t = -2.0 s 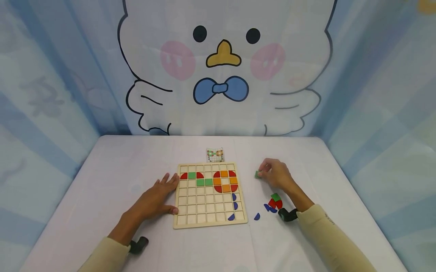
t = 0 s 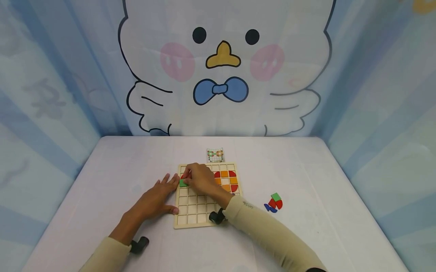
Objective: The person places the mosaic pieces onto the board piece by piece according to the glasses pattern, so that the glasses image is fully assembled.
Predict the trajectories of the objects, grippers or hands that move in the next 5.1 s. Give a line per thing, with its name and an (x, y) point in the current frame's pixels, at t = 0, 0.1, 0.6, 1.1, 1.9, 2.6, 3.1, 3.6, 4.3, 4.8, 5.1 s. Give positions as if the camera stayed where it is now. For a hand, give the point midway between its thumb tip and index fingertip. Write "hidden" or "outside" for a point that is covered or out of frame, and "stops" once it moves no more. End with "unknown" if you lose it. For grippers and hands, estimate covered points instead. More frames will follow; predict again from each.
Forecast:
red quarter-circle tile: (272, 202) (272, 202) (272, 202) (272, 202) (272, 202) (269, 200) (265, 197) (243, 188) (209, 179) (192, 184) (188, 188)
right hand: (186, 180) (186, 180) (191, 180) (217, 179) (263, 189) (268, 197) (264, 194) (245, 186) (212, 177) (194, 183) (188, 187)

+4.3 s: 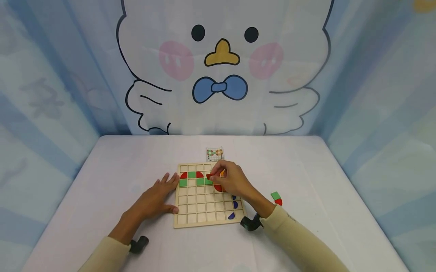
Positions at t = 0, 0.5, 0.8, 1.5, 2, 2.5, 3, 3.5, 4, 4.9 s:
red quarter-circle tile: (209, 177) (193, 182) (188, 186) (183, 189) stops
green square tile: (276, 196) (276, 196) (276, 196) (276, 196) (276, 196) (276, 196) (276, 196) (276, 196) (275, 194) (235, 185)
right hand: (212, 175) (194, 182) (188, 186) (186, 186) (189, 185) (201, 182) (244, 180) (273, 188) (277, 193) (239, 184)

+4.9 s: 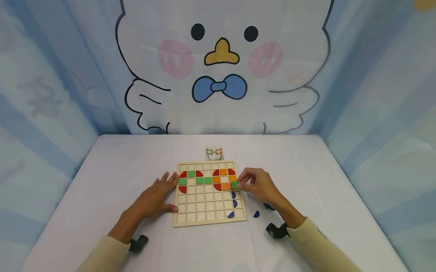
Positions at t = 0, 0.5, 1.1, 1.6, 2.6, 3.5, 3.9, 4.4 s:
green square tile: (234, 185) (206, 184) (191, 189) stops
red quarter-circle tile: (277, 202) (277, 202) (277, 202) (277, 202) (277, 202) (275, 202) (274, 200) (256, 193)
right hand: (238, 183) (210, 182) (195, 186) (195, 187) (224, 181) (273, 197) (274, 201) (259, 191)

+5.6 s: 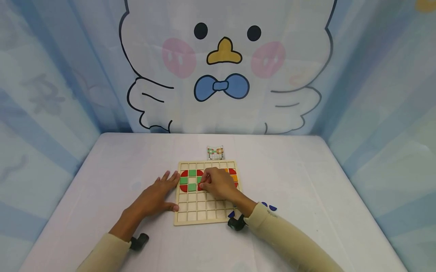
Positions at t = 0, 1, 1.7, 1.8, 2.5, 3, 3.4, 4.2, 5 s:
blue semicircle tile: (264, 203) (264, 203) (264, 203) (264, 203) (264, 203) (264, 203) (264, 203) (265, 203) (253, 197)
right hand: (203, 184) (194, 185) (194, 187) (194, 186) (195, 186) (205, 182) (237, 180) (264, 204) (254, 196)

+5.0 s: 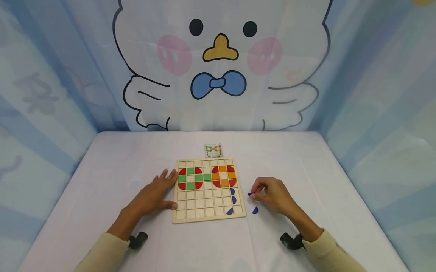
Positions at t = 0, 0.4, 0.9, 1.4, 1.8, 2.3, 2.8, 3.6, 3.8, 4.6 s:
blue semicircle tile: (251, 194) (233, 189) (207, 189) (184, 195) stops
blue semicircle tile: (255, 211) (255, 211) (255, 211) (255, 211) (255, 211) (255, 211) (255, 211) (255, 211) (255, 211) (234, 204)
right hand: (252, 194) (232, 189) (207, 190) (186, 192) (183, 193) (187, 191) (218, 184) (254, 207) (255, 210) (235, 206)

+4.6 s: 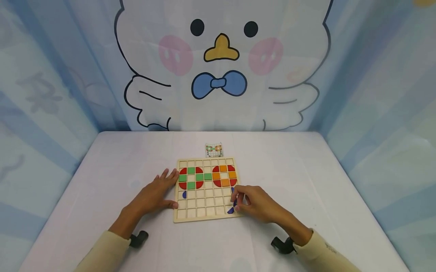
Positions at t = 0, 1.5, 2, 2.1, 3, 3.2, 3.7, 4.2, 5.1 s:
blue semicircle tile: (234, 203) (184, 203) stops
blue semicircle tile: (271, 204) (271, 204) (271, 204) (271, 204) (271, 204) (271, 204) (269, 204) (243, 202) (189, 212)
right hand: (235, 205) (184, 200) (186, 200) (187, 200) (243, 192) (260, 194) (268, 203) (243, 201) (190, 210)

